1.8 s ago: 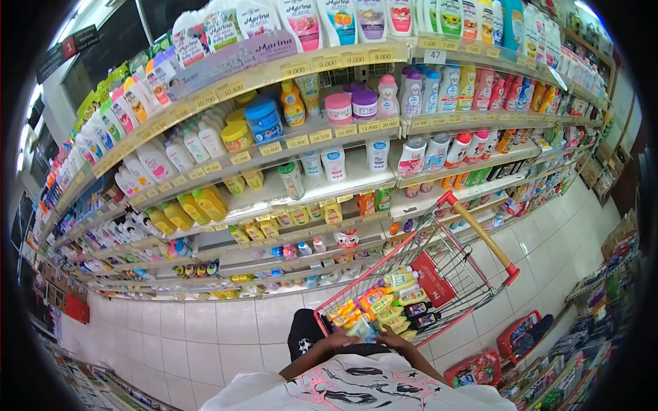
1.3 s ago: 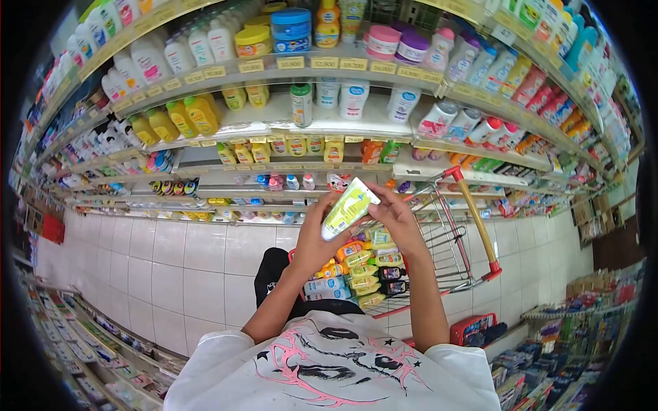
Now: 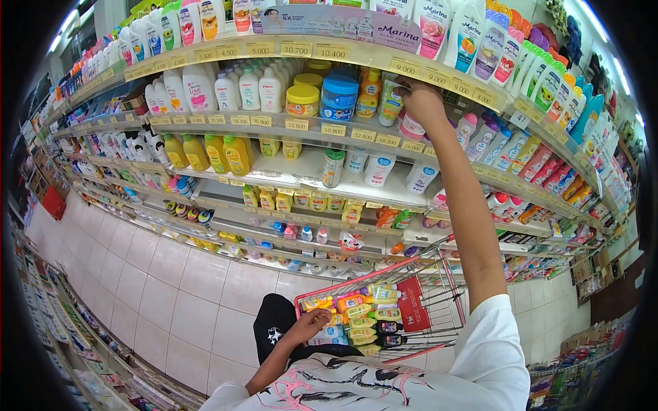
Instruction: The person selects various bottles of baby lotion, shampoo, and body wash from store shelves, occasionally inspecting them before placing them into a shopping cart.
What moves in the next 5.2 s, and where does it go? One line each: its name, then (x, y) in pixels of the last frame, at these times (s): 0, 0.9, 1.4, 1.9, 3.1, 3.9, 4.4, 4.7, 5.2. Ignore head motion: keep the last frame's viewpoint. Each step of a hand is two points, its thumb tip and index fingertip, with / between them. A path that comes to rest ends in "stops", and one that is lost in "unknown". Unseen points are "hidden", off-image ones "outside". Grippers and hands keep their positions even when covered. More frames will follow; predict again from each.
green baby lotion tube: (390, 103) (391, 89) stops
green baby lotion tube: (385, 294) (385, 294) (385, 294) (386, 296) (412, 126) (392, 108) (393, 107) (394, 108) hidden
left hand: (328, 319)/(328, 317) (323, 321)/(323, 318) (297, 329)/(296, 327) (288, 333)/(285, 333) (327, 331)/(321, 320) (302, 330)/(300, 324) (303, 328)/(300, 323) (303, 327)/(300, 322) (302, 333)/(299, 327)
right hand: (399, 89)/(399, 80) (400, 137)/(398, 127) (355, 340)/(362, 335) (379, 292)/(381, 303) (422, 122)/(425, 112) (399, 94)/(398, 84) (404, 91)/(404, 86) (408, 93)/(407, 84) (401, 278)/(398, 282)

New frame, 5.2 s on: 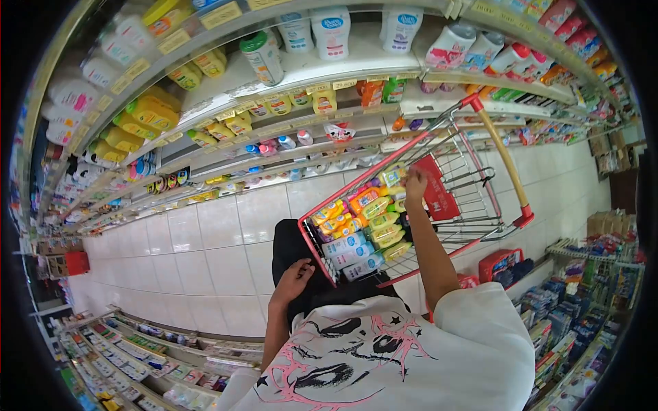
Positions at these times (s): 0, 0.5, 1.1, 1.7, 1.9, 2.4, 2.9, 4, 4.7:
green baby lotion tube: (392, 178) (395, 173) (390, 184) outside outside outside outside hidden outside
orange bottle with yellow cap: (365, 199) (365, 199) (365, 199) (365, 199) (365, 199) (365, 199) (365, 199) (366, 197) (314, 145)
left hand: (313, 269)/(309, 261) (291, 284)/(290, 278) (336, 254)/(332, 243) (342, 260)/(336, 250) (331, 266)/(326, 260) (330, 262)/(324, 253) (327, 262)/(323, 253) (325, 260)/(324, 254) (329, 253)/(325, 247)
right hand: (412, 165)/(410, 169) (383, 175)/(393, 181) (402, 188)/(406, 181) unknown

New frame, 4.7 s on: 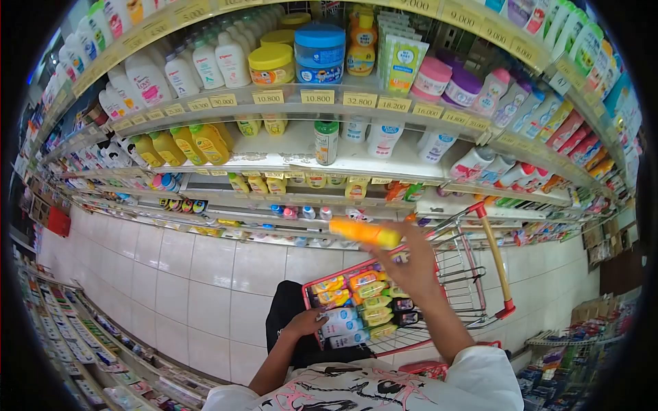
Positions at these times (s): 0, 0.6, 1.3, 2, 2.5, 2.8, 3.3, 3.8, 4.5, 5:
orange bottle with yellow cap: (364, 233) (355, 58) (358, 60) (361, 59) (359, 53) (359, 53) (359, 53) (359, 53) (359, 53) hidden
orange bottle with yellow cap: (338, 299) (338, 299) (338, 299) (338, 299) (338, 299) (338, 299) (340, 297) (345, 288) (368, 66) (355, 62)
left hand: (328, 319)/(323, 313) (322, 320)/(320, 316) (323, 319)/(320, 315) (323, 320)/(320, 315) (327, 312)/(327, 308) (329, 300)/(328, 291) (335, 298)/(332, 294) (344, 305)/(336, 288) (357, 320)/(348, 293) (350, 325)/(346, 304)
right hand: (368, 248)/(382, 227) (361, 59)/(374, 32) (360, 48)/(370, 21) (362, 35)/(366, 14) (379, 40)/(385, 4) (353, 238)/(343, 214) (370, 311)/(372, 302) (347, 281)/(348, 264) (392, 56)/(388, 23) (368, 49)/(364, 23)

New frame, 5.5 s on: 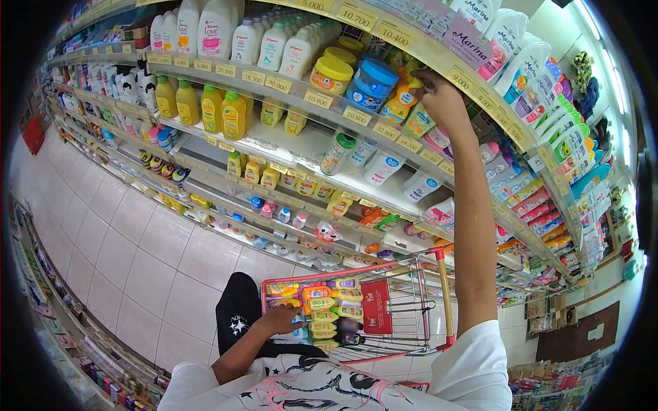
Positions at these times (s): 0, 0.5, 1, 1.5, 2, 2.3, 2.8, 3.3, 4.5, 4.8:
orange bottle with yellow cap: (282, 289) (282, 289) (286, 292) (309, 293) (405, 227) (438, 117) (408, 105) (403, 104) (398, 108) (398, 108)
left hand: (303, 327)/(301, 311) (299, 315)/(295, 302) (281, 297)/(278, 287) (300, 309)/(300, 299) (299, 312)/(293, 294) (282, 333)/(280, 323) (286, 327)/(284, 320) (286, 327)/(285, 320) (284, 326)/(285, 314) (274, 330)/(274, 318)
right hand: (413, 91)/(416, 73) (416, 93)/(418, 77) (338, 313)/(340, 300) (334, 306)/(332, 309) (413, 235)/(428, 212) (450, 128)/(464, 104) (420, 106)/(433, 82) (412, 104)/(424, 80) (442, 174)/(440, 175) (337, 339)/(340, 334)

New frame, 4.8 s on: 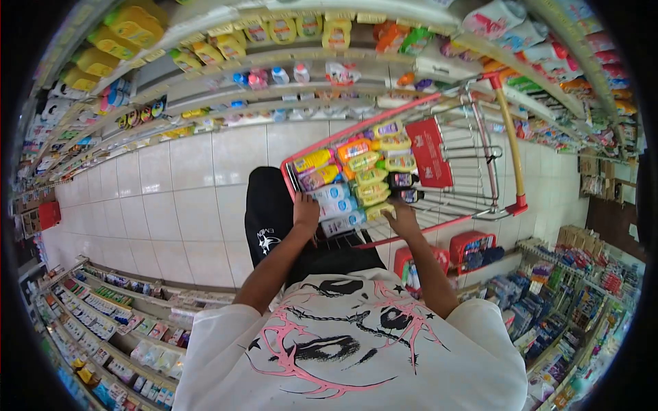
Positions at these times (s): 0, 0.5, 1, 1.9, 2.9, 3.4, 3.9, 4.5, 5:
white baby shampoo bottle, blue label: (331, 194) (331, 194) (337, 198) (363, 174) outside outside outside outside outside
left hand: (315, 215)/(311, 201) (327, 207)/(324, 184) (331, 212)/(331, 184) (354, 169)/(360, 170) (317, 210)/(316, 189) (317, 210)/(317, 190) (323, 207)/(322, 189) stops
right hand: (388, 208)/(390, 200) (364, 205)/(367, 206) (367, 205)/(368, 207) (392, 152)/(384, 140) outside outside outside outside outside

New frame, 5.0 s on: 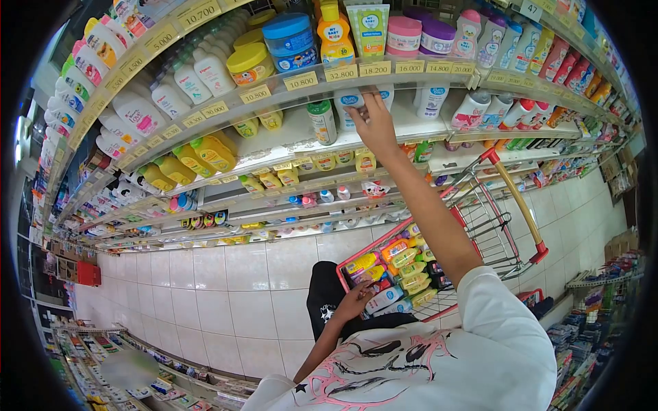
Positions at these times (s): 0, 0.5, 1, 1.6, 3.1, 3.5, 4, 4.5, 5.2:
white baby bottle, pink label: (385, 299) (385, 299) (387, 298) (403, 270) (385, 112) (384, 110) (381, 110) (382, 119) (382, 119)
left hand: (373, 294)/(371, 283) (369, 294)/(368, 285) (385, 310)/(375, 290) (391, 270)/(399, 272) (374, 296)/(372, 290) (374, 294)/(372, 287) (378, 294)/(376, 289) (377, 294)/(375, 291) (364, 306)/(361, 297)
right hand: (348, 109)/(356, 90) (424, 305)/(425, 304) (426, 295)/(429, 298) (413, 247)/(410, 235) (388, 108)/(396, 97) (389, 115)/(395, 101) (389, 115)/(395, 101) (423, 165)/(426, 171) (399, 311)/(393, 304)

